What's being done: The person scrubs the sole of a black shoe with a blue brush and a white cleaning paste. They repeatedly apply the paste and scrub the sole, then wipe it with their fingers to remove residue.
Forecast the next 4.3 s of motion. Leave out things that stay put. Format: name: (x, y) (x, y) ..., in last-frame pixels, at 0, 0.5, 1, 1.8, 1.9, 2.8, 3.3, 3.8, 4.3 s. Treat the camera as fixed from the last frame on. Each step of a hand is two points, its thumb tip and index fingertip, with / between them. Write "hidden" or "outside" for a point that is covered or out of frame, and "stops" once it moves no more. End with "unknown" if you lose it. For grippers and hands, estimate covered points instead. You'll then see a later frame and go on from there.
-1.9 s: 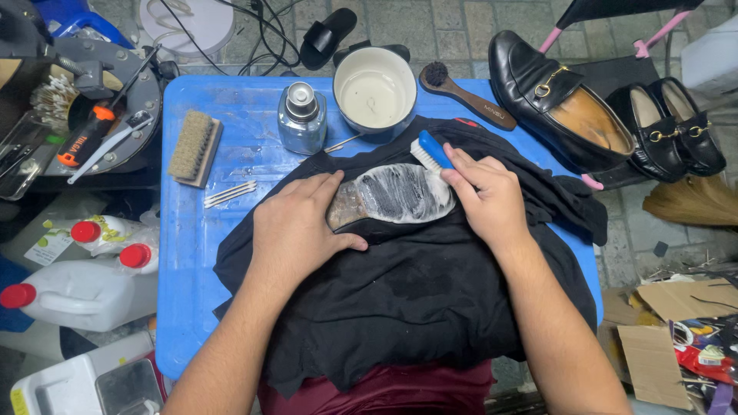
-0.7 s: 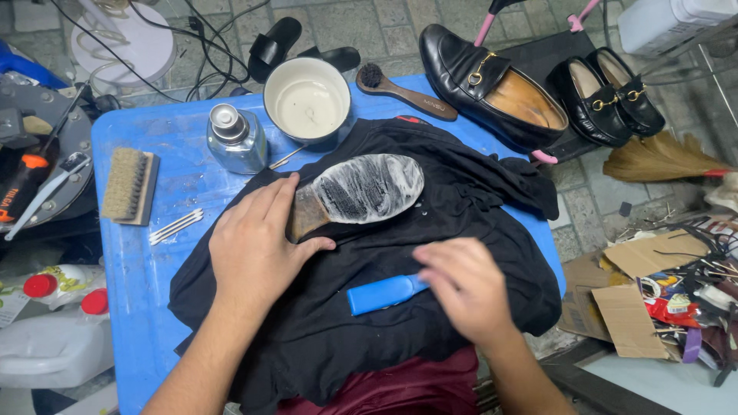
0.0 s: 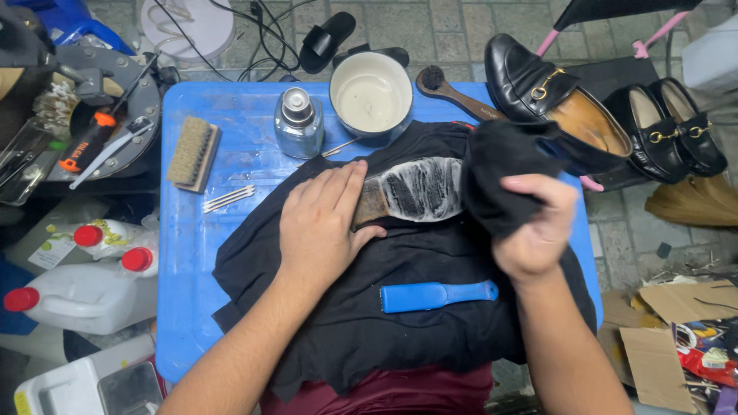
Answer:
black shoe with tan sole patch: (390, 194) (367, 207) (382, 196) (367, 195) (372, 195) (372, 191) (365, 194) (363, 197) (363, 200)
left hand: (381, 240)/(360, 162) (381, 242)/(355, 166) (381, 242)/(357, 163) (377, 238)/(357, 161) (377, 240)/(358, 160) (372, 232)/(347, 160) (364, 234)/(335, 166) (365, 238)/(334, 171) (361, 241)/(332, 173)
right hand: (490, 198)/(518, 180) (383, 210)/(368, 167) (419, 199)/(409, 164) (403, 240)/(375, 221) (414, 235)/(385, 219) (433, 206)/(429, 162) (457, 177)/(443, 149) (419, 200)/(401, 162) (440, 172)/(437, 162)

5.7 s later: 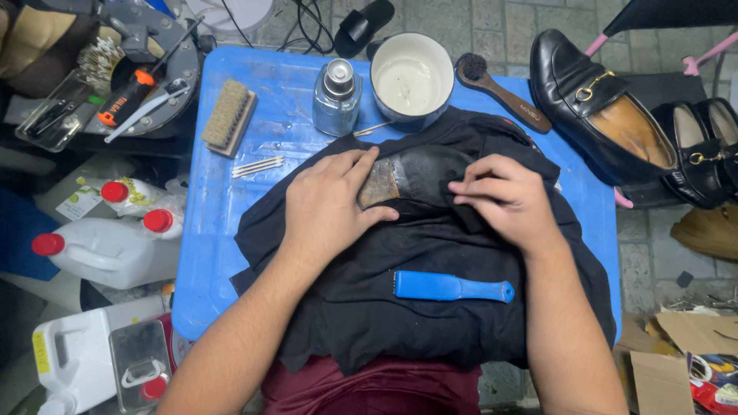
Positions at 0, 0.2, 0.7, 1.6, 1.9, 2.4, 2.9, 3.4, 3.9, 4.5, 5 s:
blue scrub brush: (452, 287) (452, 287) (452, 287) (448, 289) (479, 164) (432, 79) (439, 171) (439, 170) (421, 184) (421, 181) (446, 180)
black shoe with tan sole patch: (398, 180) (399, 179) (401, 188) (399, 189) (393, 187) (392, 189) (389, 192) (389, 191) (383, 197) (387, 197) (388, 190)
left hand: (394, 221)/(373, 150) (395, 221)/(374, 150) (365, 231)/(348, 166) (366, 219)/(357, 162) (364, 218)/(357, 161) (361, 219)/(356, 163) (357, 223)/(356, 156) (359, 228)/(356, 158) stops
right hand: (457, 199)/(459, 187) (433, 211)/(432, 196) (521, 159)/(528, 155) (451, 306)/(441, 271) (489, 193)/(491, 150) (436, 94)/(438, 67) (441, 198)/(435, 157) (432, 197)/(427, 163) (426, 201)/(422, 166) (431, 198)/(430, 164) (435, 206)/(440, 175)

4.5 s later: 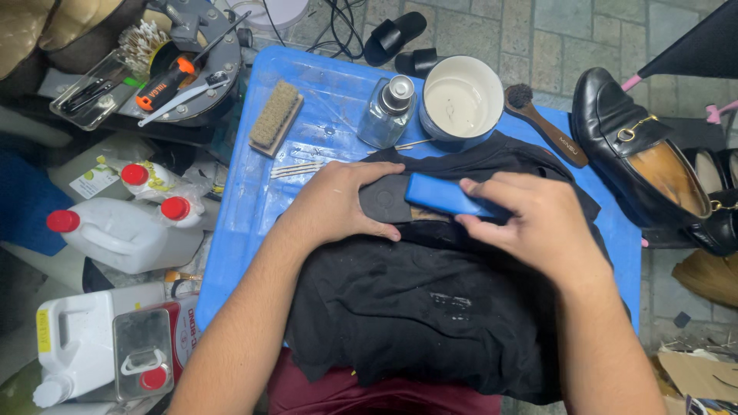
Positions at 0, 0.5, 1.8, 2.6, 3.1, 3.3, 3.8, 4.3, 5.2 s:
blue scrub brush: (461, 198) (485, 200) (480, 204) (495, 198) (490, 191) (466, 206) (467, 202) (477, 208) (489, 205)
right hand: (475, 219)/(479, 184) (477, 226)/(485, 196) (489, 229)/(493, 197) (499, 222)/(510, 191) (488, 215)/(499, 186) (466, 229)/(470, 197) (474, 228)/(478, 193) (474, 236)/(474, 200) (498, 229)/(501, 196)

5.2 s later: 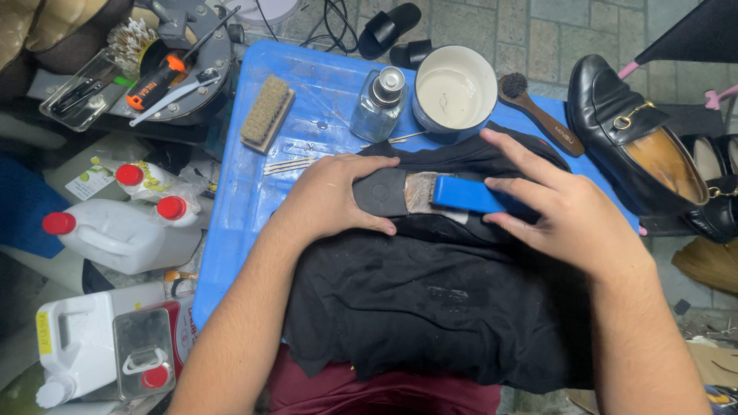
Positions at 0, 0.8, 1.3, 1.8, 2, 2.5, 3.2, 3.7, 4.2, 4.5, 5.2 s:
blue scrub brush: (484, 197) (442, 178) (439, 187) (438, 196) (446, 209) (457, 182) (440, 191) (443, 176) (456, 204) (456, 206) (457, 210)
right hand: (494, 222)/(496, 188) (440, 197)/(455, 169) (439, 204)/(453, 179) (441, 218)/(450, 193) (450, 227)/(455, 199) (461, 208)/(470, 181) (453, 207)/(455, 176) (453, 207)/(455, 175) (451, 223)/(455, 190) (455, 226)/(461, 196) (460, 227)/(465, 198)

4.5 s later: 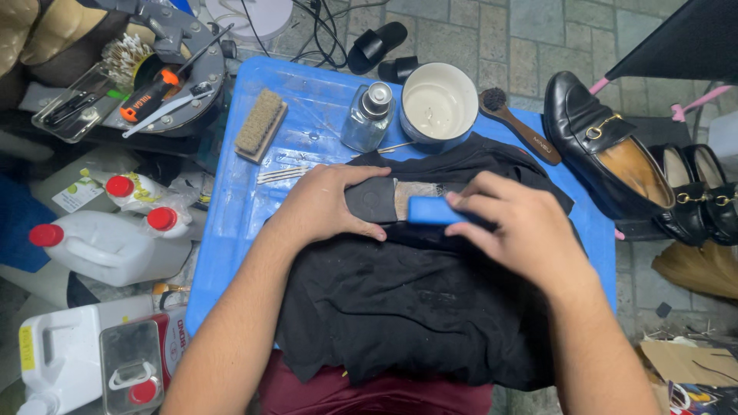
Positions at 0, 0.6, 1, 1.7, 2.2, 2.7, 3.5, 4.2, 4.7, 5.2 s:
blue scrub brush: (445, 211) (447, 215) (472, 198) (436, 283) (445, 307) stops
black shoe with tan sole patch: (415, 195) (414, 198) (417, 205) (418, 206) (422, 208) (419, 201) (413, 205) (406, 207) stops
black cloth: (430, 269) (430, 269) (430, 269) (430, 269) (454, 269) (451, 263) (445, 259) (443, 262) (436, 262) (433, 262)
right hand: (444, 229)/(449, 201) (449, 230)/(453, 203) (452, 219)/(459, 189) (434, 304)/(439, 269) (519, 235)/(538, 213) (443, 229)/(445, 204) (459, 239)/(437, 211) (418, 217)/(410, 187) (422, 222)/(410, 197) (428, 224)/(417, 205)

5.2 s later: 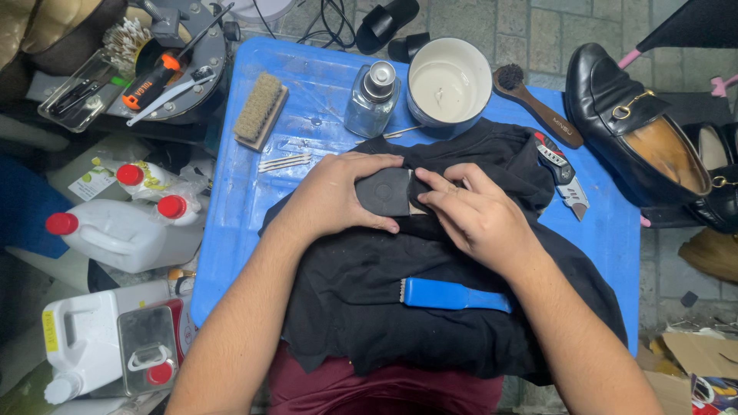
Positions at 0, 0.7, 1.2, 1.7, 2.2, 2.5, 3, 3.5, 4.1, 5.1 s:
black shoe with tan sole patch: (415, 194) (417, 193) (429, 196) (423, 189) (423, 192) (427, 193) (430, 192) (441, 202) (513, 111) (445, 194)
left hand: (394, 234)/(399, 162) (394, 233)/(403, 161) (394, 233)/(400, 160) (393, 233)/(402, 158) (396, 233)/(403, 160) (399, 232)/(404, 158) (399, 232)/(402, 159) (397, 226)/(408, 155) (514, 224)/(475, 120) (401, 167)/(401, 163)
right hand: (439, 212)/(427, 192) (439, 225)/(415, 199) (466, 156)/(457, 146) (447, 231)/(419, 225) (440, 229)/(424, 208) (435, 228)/(425, 213) (424, 229)/(427, 217) (567, 204)/(588, 176) (513, 196)/(520, 143) (504, 182)/(499, 145)

